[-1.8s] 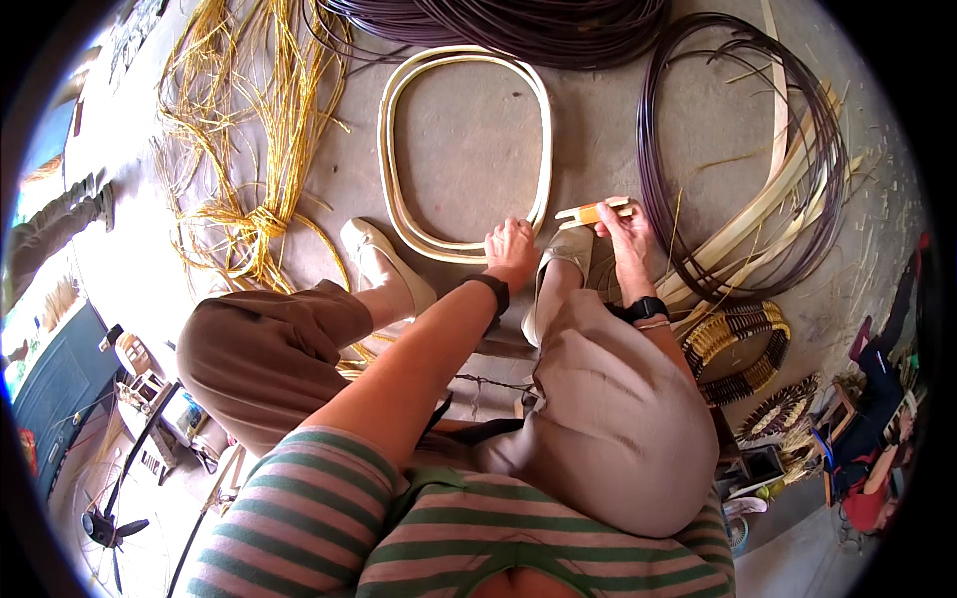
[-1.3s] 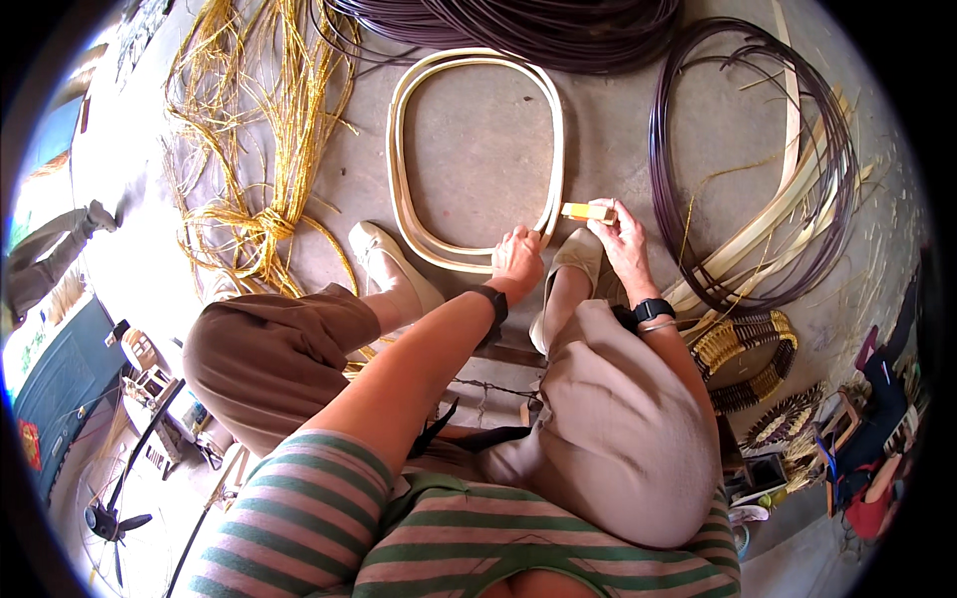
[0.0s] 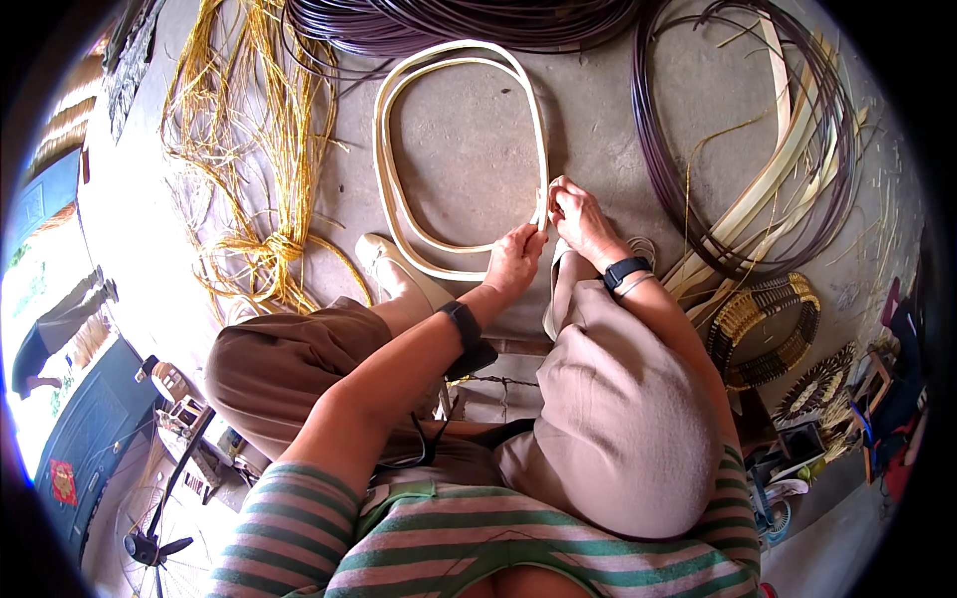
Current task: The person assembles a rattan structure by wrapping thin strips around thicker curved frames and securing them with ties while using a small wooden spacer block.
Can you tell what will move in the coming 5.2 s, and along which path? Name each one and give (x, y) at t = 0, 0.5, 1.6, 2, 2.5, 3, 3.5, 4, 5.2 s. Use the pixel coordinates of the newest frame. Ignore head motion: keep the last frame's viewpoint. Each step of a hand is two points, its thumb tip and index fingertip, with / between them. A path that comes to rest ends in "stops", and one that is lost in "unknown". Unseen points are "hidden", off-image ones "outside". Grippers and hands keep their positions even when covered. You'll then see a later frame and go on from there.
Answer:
left hand: (540, 236)/(540, 239) (543, 225)/(531, 208) (545, 210)/(545, 207) (545, 200)/(545, 200) (538, 196)/(552, 202) (538, 188)/(556, 199) (537, 184)/(545, 196) (580, 209)/(553, 175) (551, 211)/(565, 193)
right hand: (555, 209)/(551, 200) (561, 207)/(552, 192) (547, 217)/(552, 197) (546, 211)/(551, 190) (541, 210)/(553, 191) (565, 208)/(558, 192) (566, 206)/(561, 182) (559, 205)/(560, 188) (549, 209)/(546, 189)

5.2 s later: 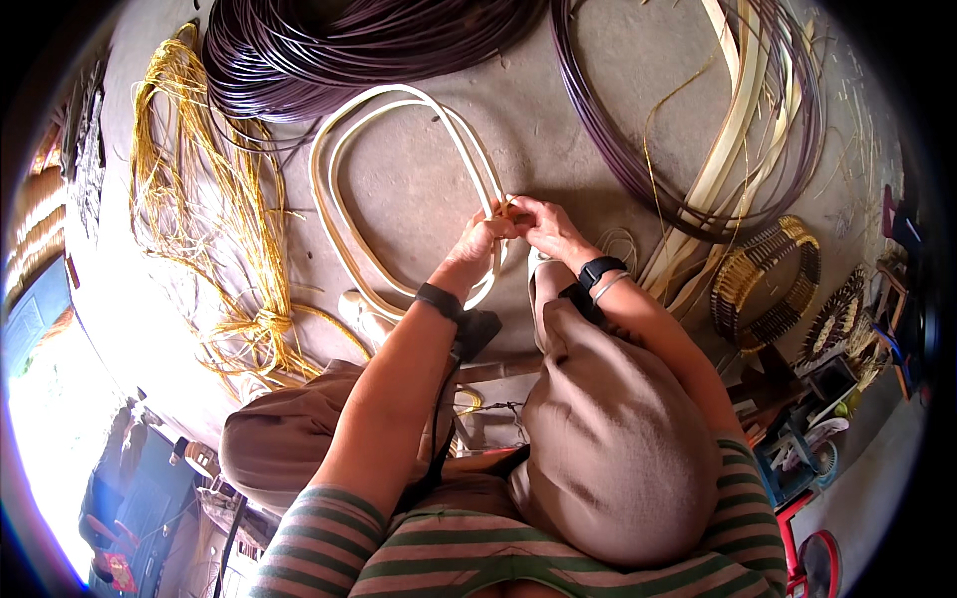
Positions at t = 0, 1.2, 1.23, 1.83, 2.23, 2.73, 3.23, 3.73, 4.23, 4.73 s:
pale double-hoop rattan frame: (410, 199) (414, 211) (415, 212) (433, 220) (431, 200) (468, 189) (441, 201) (410, 225) (424, 224) (421, 220)
notched wooden spacer with orange band: (502, 214) (487, 233) (490, 232) (486, 245) (512, 278) (423, 256) (365, 244) (322, 236) (329, 235) (331, 235)
left hand: (512, 231)/(523, 208) (484, 251)/(502, 208) (484, 253)/(503, 209) (483, 279)/(501, 224) (510, 304)/(524, 268) (413, 300)/(437, 273) (400, 249)/(353, 249) (361, 273)/(347, 271) (470, 275)/(461, 254) (495, 271)/(492, 262)
right hand: (513, 226)/(505, 206) (520, 207)/(505, 213) (521, 204)/(505, 214) (499, 197)/(496, 216) (566, 154)/(529, 178) (597, 174)/(592, 178) (554, 232)/(546, 242) (533, 222)/(528, 216) (699, 296)/(692, 293) (615, 279)/(618, 270)

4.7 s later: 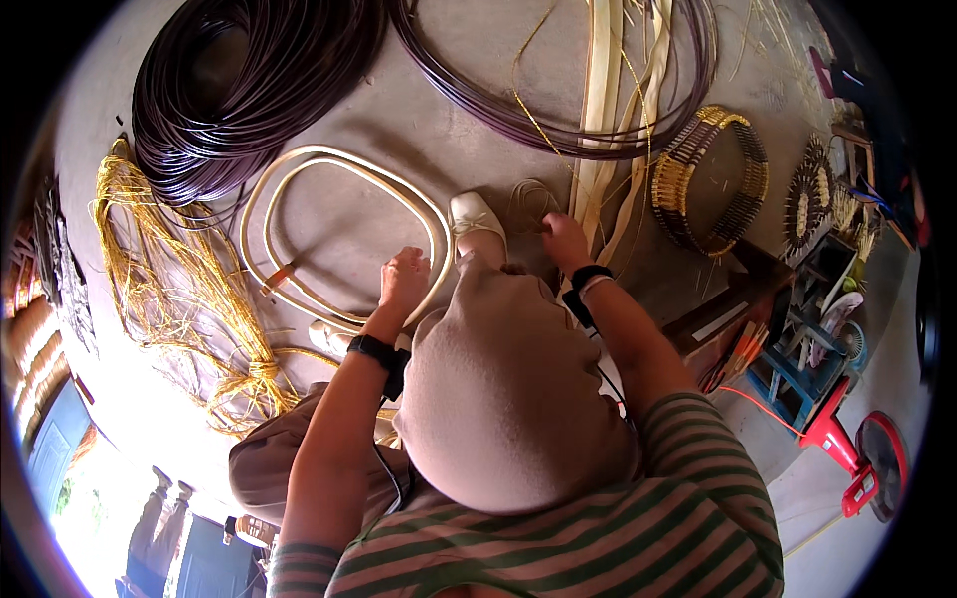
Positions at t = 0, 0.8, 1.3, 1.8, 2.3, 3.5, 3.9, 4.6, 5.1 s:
notched wooden spacer with orange band: hidden (756, 345) (756, 345) (758, 345) (633, 242) (466, 194) stops
pair of wooden spacers with orange bands: hidden (744, 339) (744, 339) (747, 338) (622, 230) (479, 150) stops
thin tie loop: hidden (640, 303) hidden hidden hidden hidden (529, 181) (478, 190) (448, 208)
right hand: (547, 230)/(548, 221) (672, 307)/(666, 313) (731, 346)/(755, 345) (738, 342)/(749, 342) (611, 249)/(622, 229) (573, 176)/(571, 174) (578, 176)/(570, 170) (503, 180)/(499, 182) (458, 186)/(451, 193)

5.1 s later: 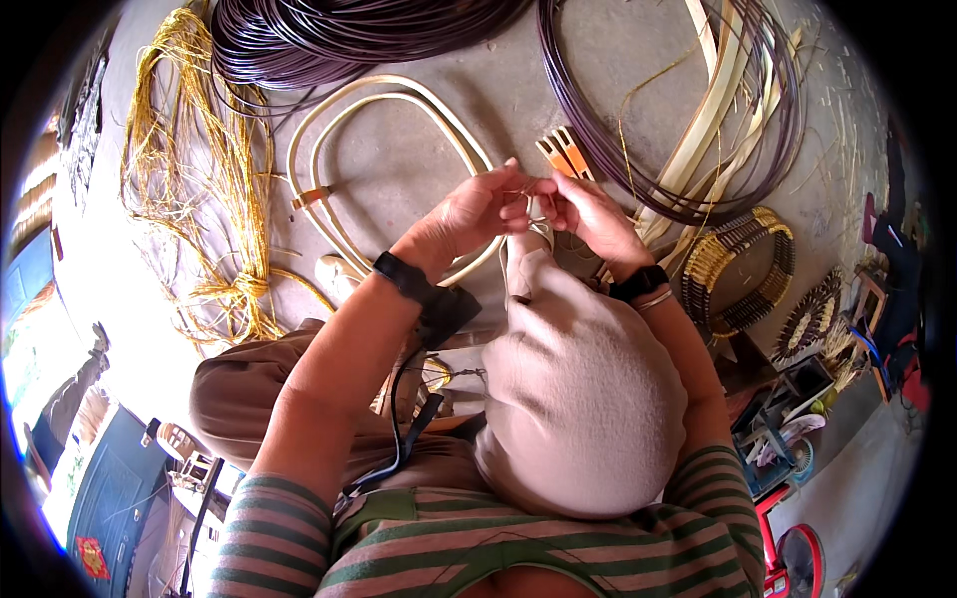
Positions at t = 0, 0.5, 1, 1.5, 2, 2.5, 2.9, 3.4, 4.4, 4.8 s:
pale double-hoop rattan frame: (393, 181) (393, 181) (393, 181) (393, 184) (382, 183) (373, 188) (367, 189) (365, 182) (356, 190) (358, 189)
notched wooden spacer with orange band: (311, 196) (311, 196) (311, 196) (310, 199) (305, 191) (294, 185) (289, 183) stops
notched wooden spacer with orange band: (592, 204) (592, 204) (599, 206) (588, 209) (553, 170) (499, 174) (473, 177) (461, 176) (448, 197) (447, 198)
thin tie loop: (534, 202) (529, 240) hidden hidden hidden hidden hidden hidden hidden hidden
left hand: (517, 164)/(550, 192) (529, 213)/(526, 226) (486, 218)/(482, 218) (504, 249)/(494, 236) (476, 260)/(480, 239) (470, 258)/(469, 250) (467, 268)/(472, 262) (476, 262)/(480, 256) (473, 234)/(450, 216) (480, 239)/(453, 198)
right hand: (551, 186)/(540, 189) (537, 250)/(534, 269) (616, 213)/(614, 199) (603, 222)/(606, 209) (553, 175)/(560, 177) (503, 179)/(506, 172) (482, 179)/(485, 181) (477, 179)/(471, 170) (471, 199)/(465, 193) (472, 199)/(464, 192)

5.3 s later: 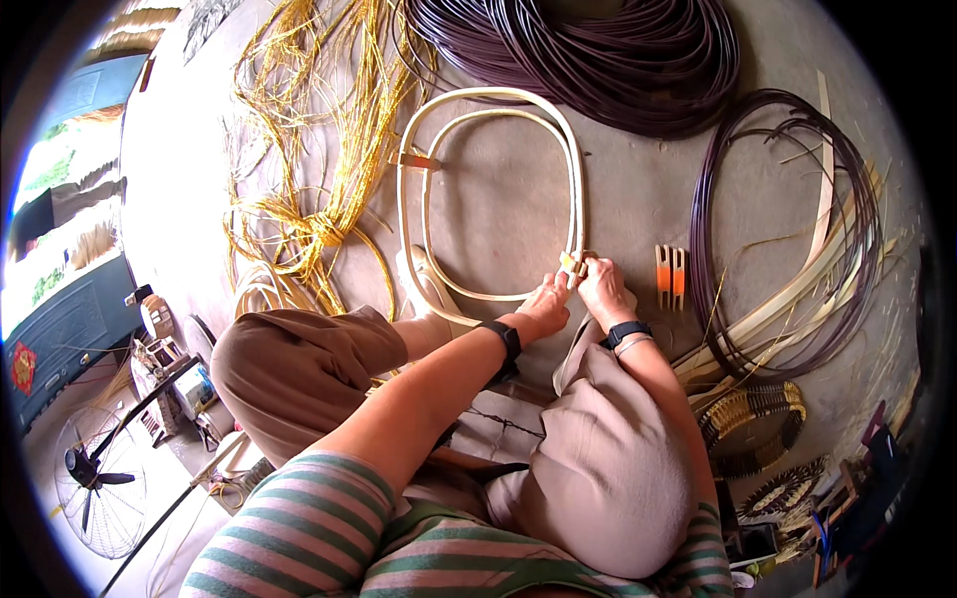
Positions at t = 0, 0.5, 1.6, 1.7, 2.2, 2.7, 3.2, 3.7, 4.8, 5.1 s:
thin tie loop: hidden hidden hidden hidden hidden hidden (597, 256) (589, 260) (574, 248) (575, 247)
left hand: (558, 311)/(561, 279) (559, 308)/(560, 284) (559, 305)/(561, 278) (559, 300)/(561, 279) (572, 288)/(567, 282) (574, 294)/(582, 279) (571, 296)/(581, 277) (573, 294)/(588, 260) (569, 294)/(586, 259) (571, 266)/(588, 262)
right hand: (579, 270)/(581, 264) (578, 272)/(582, 267) (572, 263)/(573, 261) (573, 263)/(575, 262) (570, 266)/(572, 265) (569, 267)/(570, 260) (600, 269)/(595, 249) (579, 267)/(585, 251) (572, 269)/(570, 259) (575, 267)/(574, 260)

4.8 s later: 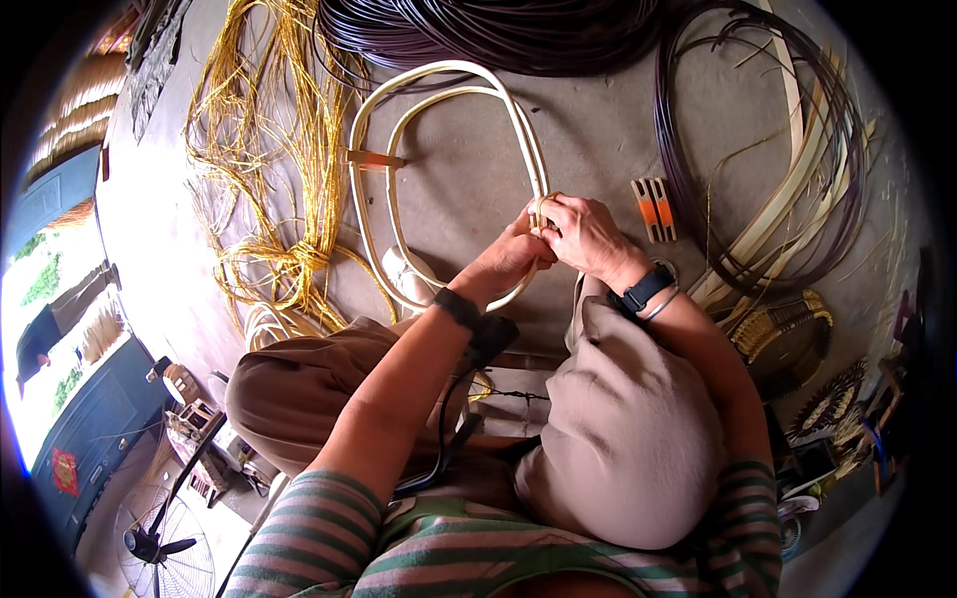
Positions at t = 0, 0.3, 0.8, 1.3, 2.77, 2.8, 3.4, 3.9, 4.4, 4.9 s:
pale double-hoop rattan frame: (447, 185) (452, 185) (452, 187) (448, 183) (456, 178) (457, 178) (471, 190) (490, 201) (499, 205) (507, 200)
notched wooden spacer with orange band: (374, 160) (377, 160) (375, 162) (373, 161) (387, 154) (387, 153) (401, 169) (428, 176) (447, 169) (455, 159)
notched wooden spacer with orange band: (538, 218) (543, 213) (543, 216) (537, 216) (541, 209) (541, 209) (555, 223) (563, 241) (550, 261) (556, 260)
thin tie loop: (544, 205) (544, 204) (542, 199) (542, 198) (537, 191) (537, 191) (553, 209) (559, 222) hidden hidden
left hand: (553, 252)/(562, 213) (546, 223)/(563, 215) (535, 205)/(562, 211) (528, 205)/(548, 207) (517, 197)/(554, 205) (517, 196)/(555, 206) (547, 191)/(574, 220) (552, 210)/(587, 228) (535, 254)/(563, 233) (540, 262)/(565, 237)
right hand: (548, 226)/(543, 217) (550, 224)/(547, 217) (549, 223)/(535, 192) (541, 213)/(534, 195) (563, 199)/(561, 196) (563, 200)/(561, 196) (574, 221)/(572, 215) (577, 226)/(567, 223) (577, 195)/(561, 219) (582, 209)/(572, 222)

